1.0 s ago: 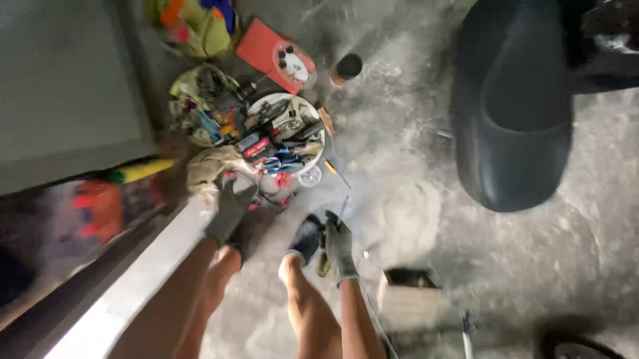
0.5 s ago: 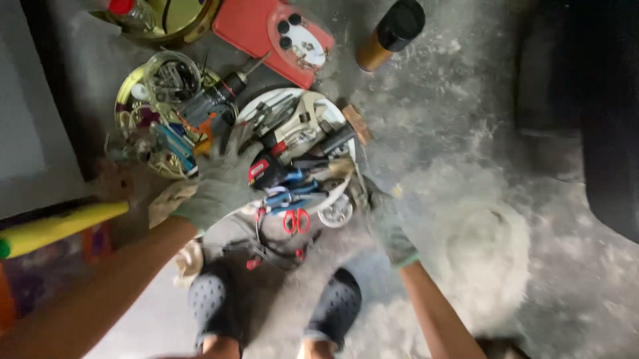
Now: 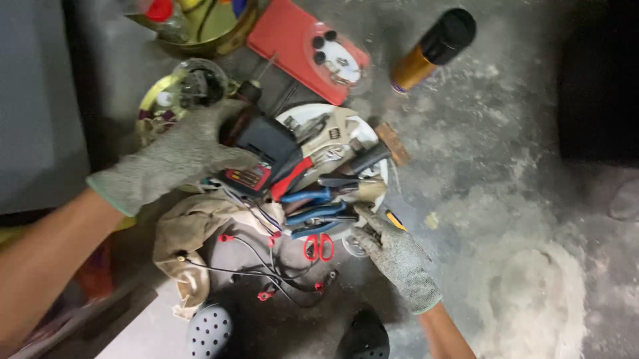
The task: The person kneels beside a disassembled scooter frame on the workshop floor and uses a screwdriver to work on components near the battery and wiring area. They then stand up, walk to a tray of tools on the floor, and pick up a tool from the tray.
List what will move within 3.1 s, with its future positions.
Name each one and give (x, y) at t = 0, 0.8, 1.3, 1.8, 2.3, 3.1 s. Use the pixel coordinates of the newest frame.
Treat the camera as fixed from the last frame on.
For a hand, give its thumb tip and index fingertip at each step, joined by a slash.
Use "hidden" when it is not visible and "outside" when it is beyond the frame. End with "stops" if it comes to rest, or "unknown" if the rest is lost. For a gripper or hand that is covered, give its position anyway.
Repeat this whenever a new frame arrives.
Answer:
cordless drill with black and red battery: (232, 135) (223, 133) (243, 143) (242, 149) (243, 151) (236, 143)
red-handled scissors: (318, 244) (318, 244) (318, 244) (318, 244) (322, 257) (352, 256)
long screwdriver with black and yellow grip: (412, 244) (418, 295) (399, 310) (350, 282) (351, 279) hidden
left hand: (255, 168)/(248, 110) (269, 193)/(248, 131) (276, 207)/(266, 148) (278, 213)/(271, 152) (281, 211)/(274, 150) (347, 236)/(350, 232)
right hand: (355, 235)/(361, 207) (414, 290)/(421, 277) (395, 305)/(404, 289) (341, 281)/(345, 264) (339, 270)/(339, 285) (371, 281)/(361, 269)

